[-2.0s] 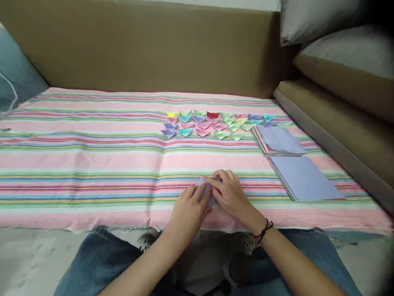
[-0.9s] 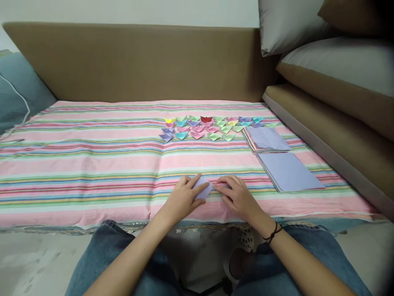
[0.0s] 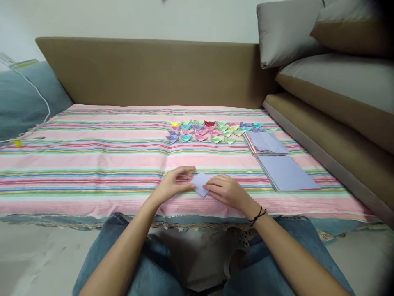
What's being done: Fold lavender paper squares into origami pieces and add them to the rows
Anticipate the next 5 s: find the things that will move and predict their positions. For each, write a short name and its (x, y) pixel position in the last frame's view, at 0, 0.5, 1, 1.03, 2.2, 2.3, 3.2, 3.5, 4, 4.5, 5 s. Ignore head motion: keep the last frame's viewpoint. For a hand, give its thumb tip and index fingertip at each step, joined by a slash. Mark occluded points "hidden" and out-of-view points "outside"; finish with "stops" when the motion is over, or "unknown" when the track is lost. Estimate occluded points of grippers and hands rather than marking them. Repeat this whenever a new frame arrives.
folded lavender paper: (202, 184) (210, 175) (207, 185) (207, 185) (213, 182) (213, 184) (213, 190) (214, 191) (215, 192) (211, 188) (208, 186)
left hand: (196, 186)/(197, 170) (206, 184)/(205, 172) (207, 181)/(206, 182) (207, 181)/(205, 183) (206, 181)/(205, 176) (205, 182)/(204, 178) (213, 190)/(209, 178) (213, 190)/(208, 179) (214, 191)/(209, 180) (211, 187)/(202, 178) (212, 188)/(198, 174)
right hand: (209, 192)/(204, 189) (220, 173)/(218, 174) (210, 185)/(210, 183) (210, 185)/(210, 183) (219, 175)/(218, 169) (218, 175)/(218, 168) (216, 178)/(215, 179) (216, 177)/(217, 179) (216, 178)/(217, 180) (214, 180)/(213, 176) (214, 182)/(217, 172)

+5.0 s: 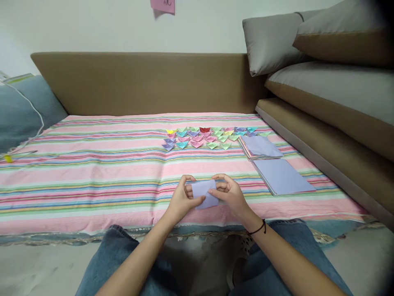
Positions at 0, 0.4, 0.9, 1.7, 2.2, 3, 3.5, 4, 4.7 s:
folded lavender paper: (205, 194) (208, 199) (211, 209) (207, 197) (205, 197) (205, 186) (206, 189) stops
left hand: (208, 197)/(195, 183) (210, 204)/(210, 195) (213, 215)/(219, 198) (210, 203)/(211, 178) (209, 203)/(210, 178) (199, 188)/(199, 186) (202, 202)/(202, 189) (200, 187)/(200, 194) (199, 189)/(194, 191)
right hand: (210, 190)/(213, 179) (212, 187)/(218, 177) (213, 188)/(217, 179) (211, 185)/(212, 192) (208, 193)/(208, 194) (214, 187)/(216, 183) (216, 198)/(211, 185) (213, 191)/(214, 188) (215, 185)/(218, 188)

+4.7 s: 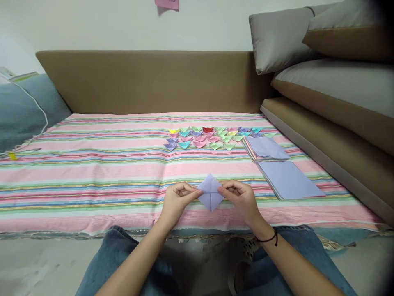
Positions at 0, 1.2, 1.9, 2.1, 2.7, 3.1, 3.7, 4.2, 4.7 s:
left hand: (202, 192)/(197, 194) (211, 197)/(196, 183) (208, 192)/(194, 186) (209, 193)/(197, 186) (205, 189)/(193, 183) (210, 194)/(196, 185) (202, 186)/(195, 179) (211, 196)/(198, 183) (204, 192)/(194, 179)
right hand: (218, 188)/(222, 191) (219, 188)/(230, 184) (211, 192)/(223, 177) (209, 194)/(221, 175) (219, 187)/(220, 172) (212, 195)/(219, 175) (218, 190)/(227, 176) (212, 195)/(220, 175) (218, 189)/(228, 175)

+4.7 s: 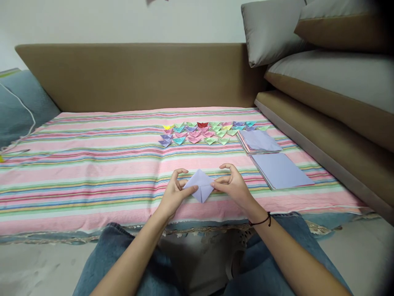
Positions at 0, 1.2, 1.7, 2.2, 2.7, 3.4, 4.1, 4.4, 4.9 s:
folded lavender paper: (200, 186) (202, 181) (202, 181) (200, 190) (208, 193) (203, 187) (205, 186) (203, 188) (206, 186)
left hand: (198, 186)/(188, 174) (194, 181)/(193, 181) (194, 183)/(194, 172) (200, 189)/(191, 173) (206, 192)/(199, 180) (200, 198)/(200, 184) (199, 196)/(201, 184) (196, 184)/(197, 186) (198, 188)/(194, 188)
right hand: (211, 182)/(221, 169) (213, 182)/(213, 176) (214, 181)/(212, 175) (208, 188)/(207, 169) (209, 187)/(214, 164) (212, 185)/(210, 180) (214, 188)/(210, 180) (211, 191)/(210, 181) (213, 182)/(215, 184)

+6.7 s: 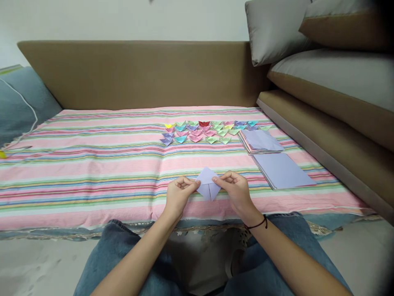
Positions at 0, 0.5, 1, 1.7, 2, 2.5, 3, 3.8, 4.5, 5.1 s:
folded lavender paper: (208, 183) (204, 186) (202, 186) (206, 184) (207, 182) (203, 187) (204, 190) (204, 183) (205, 186) (206, 188)
left hand: (201, 181)/(194, 188) (207, 186)/(193, 177) (204, 184)/(189, 177) (202, 184)/(186, 175) (195, 179)/(182, 172) (202, 187)/(190, 173) (203, 188)/(189, 178) (199, 184)/(193, 174) (200, 182)/(195, 185) (200, 182)/(196, 187)
right hand: (214, 178)/(223, 181) (210, 180)/(224, 175) (210, 184)/(221, 172) (211, 183)/(221, 171) (216, 179)/(225, 169) (212, 182)/(220, 173) (206, 192)/(210, 178) (214, 185)/(217, 180) (212, 180)/(215, 182) (212, 181)/(216, 184)

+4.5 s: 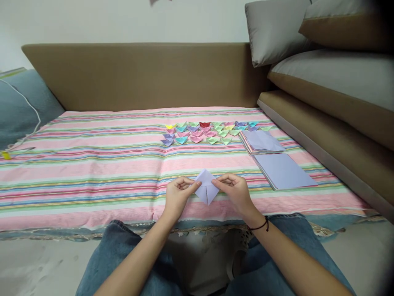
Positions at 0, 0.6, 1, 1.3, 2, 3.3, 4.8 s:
left hand: (201, 183)/(197, 185) (201, 183)/(197, 187) (205, 185)/(192, 177) (207, 187)/(191, 177) (200, 182)/(193, 173) (199, 182)/(184, 174) (203, 191)/(203, 182)
right hand: (213, 181)/(216, 183) (213, 181)/(217, 184) (214, 182)/(224, 178) (213, 182)/(224, 178) (217, 178)/(230, 172) (217, 179)/(223, 169) (214, 182)/(217, 165)

